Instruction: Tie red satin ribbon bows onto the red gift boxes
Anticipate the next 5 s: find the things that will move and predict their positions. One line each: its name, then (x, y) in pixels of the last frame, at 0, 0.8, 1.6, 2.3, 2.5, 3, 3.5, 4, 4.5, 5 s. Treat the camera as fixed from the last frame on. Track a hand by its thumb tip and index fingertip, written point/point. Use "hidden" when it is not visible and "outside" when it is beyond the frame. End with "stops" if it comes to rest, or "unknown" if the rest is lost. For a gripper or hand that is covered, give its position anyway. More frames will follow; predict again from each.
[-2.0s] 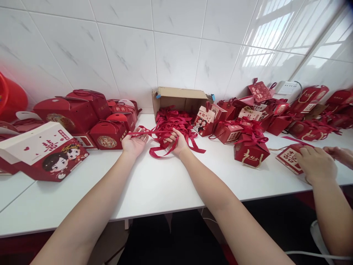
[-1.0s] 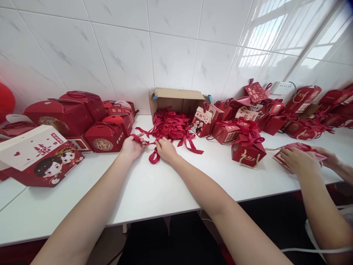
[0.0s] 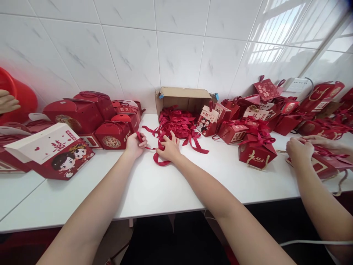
red satin ribbon: (157, 155) (156, 155) (155, 153) (153, 153) (154, 151) (154, 142) (156, 147) (158, 152) (156, 156) (161, 154)
left hand: (141, 132)/(143, 136) (159, 138)/(161, 136) (156, 135)/(155, 133) (151, 129)/(155, 134) (145, 127)/(154, 139) (161, 143)/(159, 138) (157, 140)/(155, 136) (150, 138)/(150, 127) (159, 145)/(158, 141) (159, 147)/(158, 142)
right hand: (157, 150)/(159, 151) (155, 154)/(158, 155) (162, 146)/(160, 145) (160, 144)/(164, 143) (167, 140)/(174, 134) (146, 152)/(144, 143) (146, 152)/(145, 144) (161, 150)/(161, 147) (156, 154)/(157, 153) (166, 144)/(172, 133)

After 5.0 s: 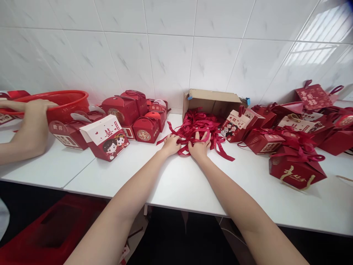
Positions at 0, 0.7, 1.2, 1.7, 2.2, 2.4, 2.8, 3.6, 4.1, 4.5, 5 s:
red satin ribbon: (184, 150) (189, 149) (190, 149) stops
red and white gift box with cartoon couple: (106, 138) (106, 138) (179, 160) (186, 162) (167, 160) (126, 153) (100, 149) (82, 138) stops
small red gift box with gold emblem: (146, 130) (146, 130) (146, 130) (146, 130) (146, 130) (146, 130) (146, 130) (149, 130) (144, 145) (138, 175) (140, 174)
small red gift box with gold emblem: (153, 118) (153, 118) (153, 118) (153, 118) (153, 118) (153, 118) (153, 118) (153, 118) (160, 129) (166, 146) (166, 146)
left hand: (183, 143)/(182, 139) (110, 143)/(79, 134) (165, 173)/(162, 164) (185, 181)/(178, 166) (167, 178)/(159, 166) (131, 170)/(119, 164) (106, 164)/(94, 158) (154, 122)/(151, 115) (157, 138)/(158, 130) (150, 165)/(154, 156) (152, 164)/(154, 150)
right hand: (190, 141)/(197, 131) (180, 145)/(180, 143) unknown

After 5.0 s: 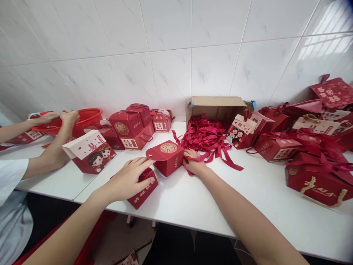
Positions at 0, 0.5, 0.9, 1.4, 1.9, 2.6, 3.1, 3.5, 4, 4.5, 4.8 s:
red satin ribbon: (196, 159) (195, 159) (196, 159) (193, 162) (192, 161) (191, 160) (192, 160) (192, 160) (191, 160) (193, 162) (216, 122)
small red gift box with gold emblem: (141, 188) (148, 185) (154, 182) (156, 181) (156, 178) (156, 151) (158, 142) (156, 143) (155, 142) (161, 146) (169, 152)
small red gift box with gold emblem: (167, 157) (171, 154) (173, 153) (174, 151) (167, 150) (159, 134) (159, 127) (160, 127) (158, 130) stops
left hand: (153, 177)/(156, 162) (159, 174)/(164, 150) (166, 173)/(173, 151) (168, 171)/(176, 149) (172, 169)/(174, 159) (170, 142)/(168, 140) (171, 133)/(165, 123) (168, 134)/(161, 123) (153, 127)/(151, 123) (154, 142)/(156, 137) (162, 149)/(170, 148)
right hand: (184, 160)/(180, 155) (184, 164)/(177, 159) (183, 159)/(180, 154) (191, 144)/(185, 141) (179, 162)/(177, 156) (179, 162)/(178, 154) (179, 161)/(178, 153) (179, 161)/(178, 154) (179, 161)/(177, 155) (178, 149)/(187, 152) (194, 133)/(198, 136)

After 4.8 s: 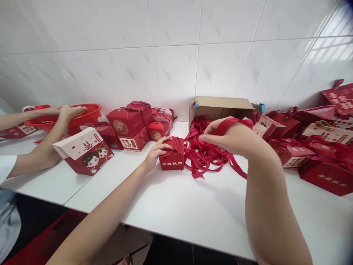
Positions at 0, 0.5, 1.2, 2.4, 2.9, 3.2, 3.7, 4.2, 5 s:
red satin ribbon: (229, 125) (223, 127) (257, 113) (232, 161) (235, 142) (232, 154) (220, 182) (214, 181) (204, 177)
small red gift box with gold emblem: (172, 155) (173, 154) (174, 154) (178, 163) (177, 165) (177, 164) (178, 165) (178, 165) (182, 164)
right hand: (202, 136)/(207, 140) (221, 117)/(219, 117) (277, 93)/(266, 93) (219, 125)/(212, 106) (227, 114)/(225, 96) (223, 115)/(219, 105) (192, 145)/(199, 156) (188, 151)/(207, 153) (187, 153)/(186, 158)

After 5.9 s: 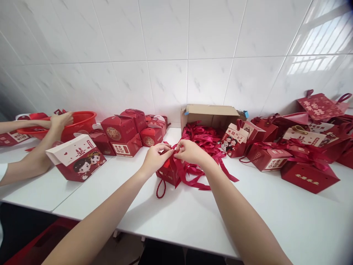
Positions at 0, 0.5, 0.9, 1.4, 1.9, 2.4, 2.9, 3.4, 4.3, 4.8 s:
red satin ribbon: (189, 179) (185, 166) (225, 118) (182, 165) (187, 177) (189, 182) (188, 185) (193, 195) (185, 170) (185, 165)
small red gift box with gold emblem: (171, 169) (169, 168) (169, 166) (169, 168) (172, 173) (172, 175) (174, 180) (175, 188) (178, 183) (178, 183)
left hand: (175, 150)/(173, 154) (171, 141)/(171, 141) (163, 150)/(162, 147) (155, 147)/(155, 148) (157, 150)/(156, 148) (161, 153)/(161, 157) (161, 153)/(161, 163) (167, 159)/(161, 171) (159, 195)/(163, 185) (142, 158)/(149, 153)
right hand: (176, 157)/(177, 153) (176, 143)/(176, 146) (247, 102)/(237, 110) (171, 146)/(172, 152) (168, 152)/(168, 161) (166, 156)/(165, 162) (164, 159)/(164, 166) (167, 165)/(167, 173) (195, 185)/(200, 203) (211, 161)/(209, 162)

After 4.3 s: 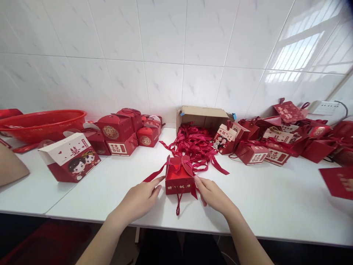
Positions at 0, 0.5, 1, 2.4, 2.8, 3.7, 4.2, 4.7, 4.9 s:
red satin ribbon: (185, 165) (184, 161) (180, 162) (179, 162) (178, 161) (189, 158) (188, 150) (178, 125) (175, 139)
left hand: (162, 188)/(165, 180) (144, 155)/(151, 150) (141, 166)/(150, 160) (150, 165)/(158, 171) (151, 169)/(150, 169) (159, 121)/(163, 127) (161, 111)/(161, 112) (182, 126)/(172, 122) (178, 132)/(173, 121)
right hand: (194, 177)/(199, 192) (207, 156)/(206, 157) (213, 159)/(214, 161) (214, 163)/(227, 155) (197, 166)/(192, 178) (196, 125)/(194, 131) (193, 114)/(192, 114) (178, 129)/(179, 130) (182, 132)/(177, 135)

